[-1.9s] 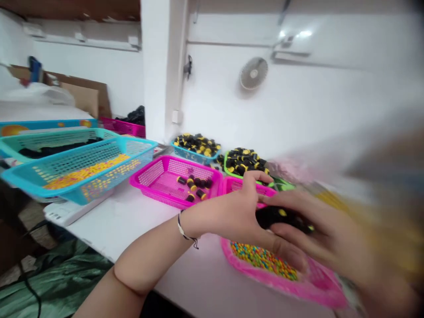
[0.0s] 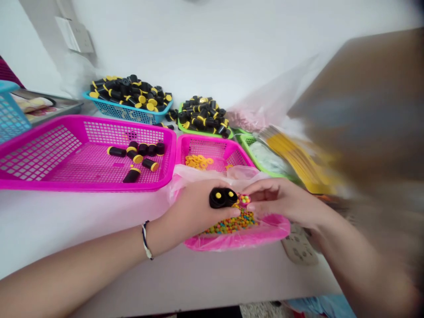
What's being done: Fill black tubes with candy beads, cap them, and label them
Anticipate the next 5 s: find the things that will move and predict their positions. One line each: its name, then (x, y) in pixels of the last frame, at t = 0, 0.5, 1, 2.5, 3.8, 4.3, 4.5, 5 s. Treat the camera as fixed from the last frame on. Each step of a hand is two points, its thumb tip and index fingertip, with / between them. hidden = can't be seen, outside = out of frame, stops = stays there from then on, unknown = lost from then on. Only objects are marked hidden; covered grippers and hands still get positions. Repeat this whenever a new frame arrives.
black plastic tube: (230, 197) (233, 203) (228, 194) (225, 193) (237, 212) (231, 187) (233, 181) (235, 178)
black plastic tube: (217, 198) (219, 203) (216, 197) (216, 195) (223, 212) (216, 190) (208, 182) (200, 184)
small pink scoop: (244, 201) (246, 193) (238, 211) (231, 186) hidden (238, 213) stops
yellow flip cap: hidden hidden hidden hidden hidden (221, 137) (249, 173) (252, 171)
left hand: (239, 211)/(235, 197) (242, 222)/(235, 202) (233, 206)/(235, 194) (235, 203)/(233, 190) (243, 233)/(248, 214) (243, 202)/(230, 169) (251, 205)/(232, 174) (246, 189)/(218, 172)
right hand: (247, 209)/(239, 199) (246, 203)/(231, 190) (238, 212)/(232, 214) (232, 194)/(216, 182) (200, 163)/(202, 160) (219, 135)/(215, 141) (252, 161)/(236, 165) (254, 161)/(235, 163)

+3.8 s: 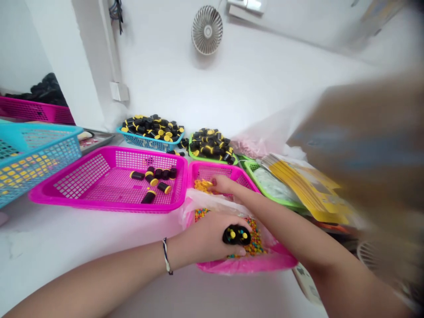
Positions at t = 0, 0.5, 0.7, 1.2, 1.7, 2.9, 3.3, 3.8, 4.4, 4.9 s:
black plastic tube: (243, 236) (236, 211) (236, 204) (236, 202) (235, 205) (243, 206) (257, 193) (170, 182) stops
black plastic tube: (231, 236) (223, 213) (217, 205) (212, 206) (209, 207) (213, 209) (211, 204) (242, 266) (239, 257) (228, 235)
yellow flip cap: hidden (226, 167) (246, 199) (246, 197) (238, 196) (247, 198) (264, 180) (173, 179) stops
yellow flip cap: hidden hidden hidden hidden hidden hidden hidden hidden (215, 172) (234, 231)
left hand: (250, 258)/(254, 238) (247, 225)/(235, 195) (252, 226)/(236, 199) (246, 211)/(225, 197) (244, 210)/(226, 205) (254, 213)/(227, 204) (249, 210)/(231, 205) (279, 306)/(259, 282) (278, 291)/(255, 269) (263, 277)/(268, 226)
right hand: (208, 187)/(209, 184) (225, 165)/(222, 169) (249, 190)/(238, 192) (250, 190)/(237, 191) (235, 214)/(231, 195) (237, 213)/(252, 187) (248, 197)/(269, 174) (189, 174)/(189, 171) (212, 164)/(212, 168) (232, 212)/(221, 215)

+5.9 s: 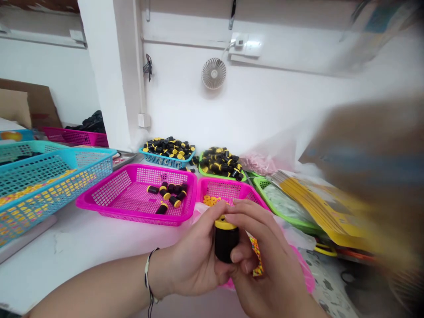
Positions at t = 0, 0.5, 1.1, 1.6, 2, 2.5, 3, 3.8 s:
black plastic tube: (226, 242) (223, 248) (232, 249) (231, 248) (236, 260) hidden hidden hidden
yellow flip cap: (225, 223) (221, 231) (228, 233) (232, 226) (236, 242) hidden hidden hidden
left hand: (224, 194)/(235, 256) (225, 203)/(241, 243) (234, 212)/(238, 222) (212, 202)/(245, 228) (223, 208)/(253, 229) unknown
right hand: (244, 252)/(228, 221) (240, 258)/(219, 232) (249, 255)/(227, 228) (236, 244)/(242, 206) (247, 256)/(248, 264) (310, 236)/(331, 196) outside unknown

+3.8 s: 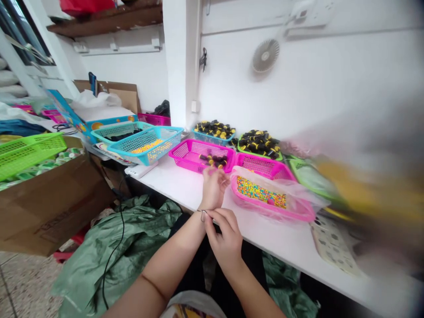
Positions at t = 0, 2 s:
left hand: (219, 167)/(216, 166) (233, 187)/(232, 184)

